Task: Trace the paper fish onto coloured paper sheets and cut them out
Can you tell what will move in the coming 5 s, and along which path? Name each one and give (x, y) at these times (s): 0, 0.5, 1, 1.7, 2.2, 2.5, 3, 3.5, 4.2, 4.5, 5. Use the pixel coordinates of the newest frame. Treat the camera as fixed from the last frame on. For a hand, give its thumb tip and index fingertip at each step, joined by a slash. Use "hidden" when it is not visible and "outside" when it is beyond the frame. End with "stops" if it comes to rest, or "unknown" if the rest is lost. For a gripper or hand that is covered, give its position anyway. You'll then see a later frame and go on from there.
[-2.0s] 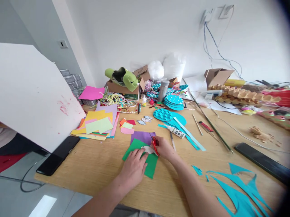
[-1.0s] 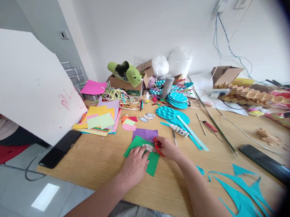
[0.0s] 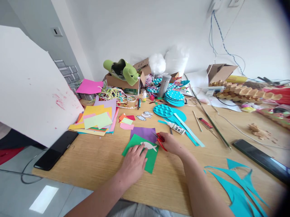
red-handled scissors: (159, 140) (162, 137) (163, 136) (168, 129) (164, 131) (161, 133) (157, 127) stops
pen: (171, 131) (171, 131) (171, 131) (171, 131) (171, 131) (171, 131) (171, 131) (164, 124) (146, 120) (147, 124) (147, 127)
left hand: (146, 159)/(149, 150) (149, 159)/(151, 149) (149, 159)/(150, 149) (155, 175)/(151, 147) (160, 164)/(150, 148) (155, 163)/(150, 148) (154, 163)/(150, 147) (151, 160)/(150, 146) (151, 159)/(151, 146) (150, 159)/(149, 146) (152, 161)/(149, 146)
right hand: (157, 141)/(159, 142) (157, 137)/(162, 139) (158, 138)/(161, 138) (167, 130)/(167, 128) (165, 132)/(167, 134) (163, 134)/(165, 137) (176, 137)/(174, 136) (176, 137)/(175, 140) (159, 134)/(154, 133) (156, 137)/(151, 134) (155, 136)/(151, 134)

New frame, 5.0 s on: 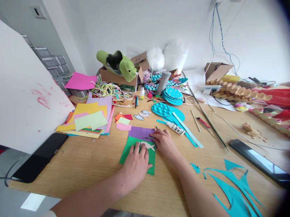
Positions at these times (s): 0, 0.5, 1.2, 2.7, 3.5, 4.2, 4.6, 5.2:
pen: (153, 138) (157, 140) (154, 143) (165, 134) (170, 131) (172, 134) (167, 129) (165, 134)
right hand: (154, 138)/(149, 135) (157, 139)/(152, 139) (155, 148)/(153, 145) (161, 134)/(160, 135) (167, 127)/(168, 117) (170, 125)/(163, 123) (163, 133)/(159, 126) (158, 131)/(153, 133)

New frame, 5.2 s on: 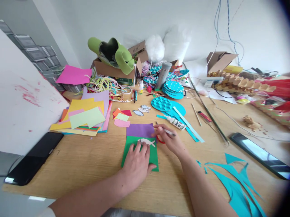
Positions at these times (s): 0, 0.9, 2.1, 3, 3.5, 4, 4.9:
pen: (166, 131) (150, 132) (155, 130) (160, 129) (161, 130) (161, 129) (168, 135)
left hand: (155, 165)/(150, 146) (156, 166)/(148, 147) (157, 163)/(150, 146) (154, 161)/(150, 146) (155, 161)/(151, 147) (155, 158)/(154, 145) (156, 156)/(154, 146)
right hand: (159, 128)/(153, 129) (143, 132)/(145, 136) (150, 129)/(151, 134) (156, 130)/(156, 135) (155, 134)/(156, 137) (156, 133)/(156, 136) (160, 134)/(161, 139)

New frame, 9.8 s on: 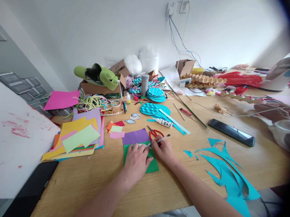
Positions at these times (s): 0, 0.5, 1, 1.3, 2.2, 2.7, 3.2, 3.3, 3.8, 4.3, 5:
pen: (160, 140) (160, 141) (161, 141) (160, 141) (155, 146) (155, 147) (156, 146) (156, 146) (158, 143) (158, 142) (160, 142)
left hand: (152, 158)/(151, 149) (152, 157)/(150, 149) (152, 157)/(151, 149) (151, 157)/(151, 148) (137, 152)/(143, 141) (138, 152)/(144, 142) (138, 151)/(145, 143) (138, 151)/(145, 144) (139, 151)/(148, 149) (139, 153)/(148, 149) (142, 154)/(150, 147)
right hand: (153, 140)/(155, 145) (153, 140)/(156, 145) (154, 141)/(157, 146) (155, 141)/(157, 146) (147, 148)/(148, 150) (147, 148)/(147, 151) (148, 148)/(149, 150) (148, 147)/(149, 150) (150, 144)/(153, 147) (152, 143)/(153, 146) (153, 142)/(156, 146)

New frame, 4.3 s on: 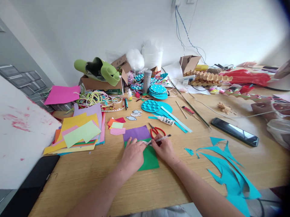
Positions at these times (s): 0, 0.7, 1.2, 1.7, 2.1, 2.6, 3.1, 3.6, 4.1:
pen: (159, 140) (161, 139) (163, 138) (163, 137) (166, 138) (148, 130) (142, 132) stops
left hand: (140, 149)/(148, 146) (143, 151)/(151, 144) (142, 151)/(152, 145) (142, 151)/(152, 145) (146, 153)/(152, 144) (153, 157)/(150, 145) (157, 161)/(151, 149) stops
right hand: (152, 140)/(154, 144) (154, 139)/(157, 144) (156, 140)/(158, 143) (156, 139)/(158, 143) (158, 138)/(160, 142) (141, 132)/(144, 135) (136, 133)/(139, 138) (136, 134)/(139, 140) (134, 136)/(138, 141)

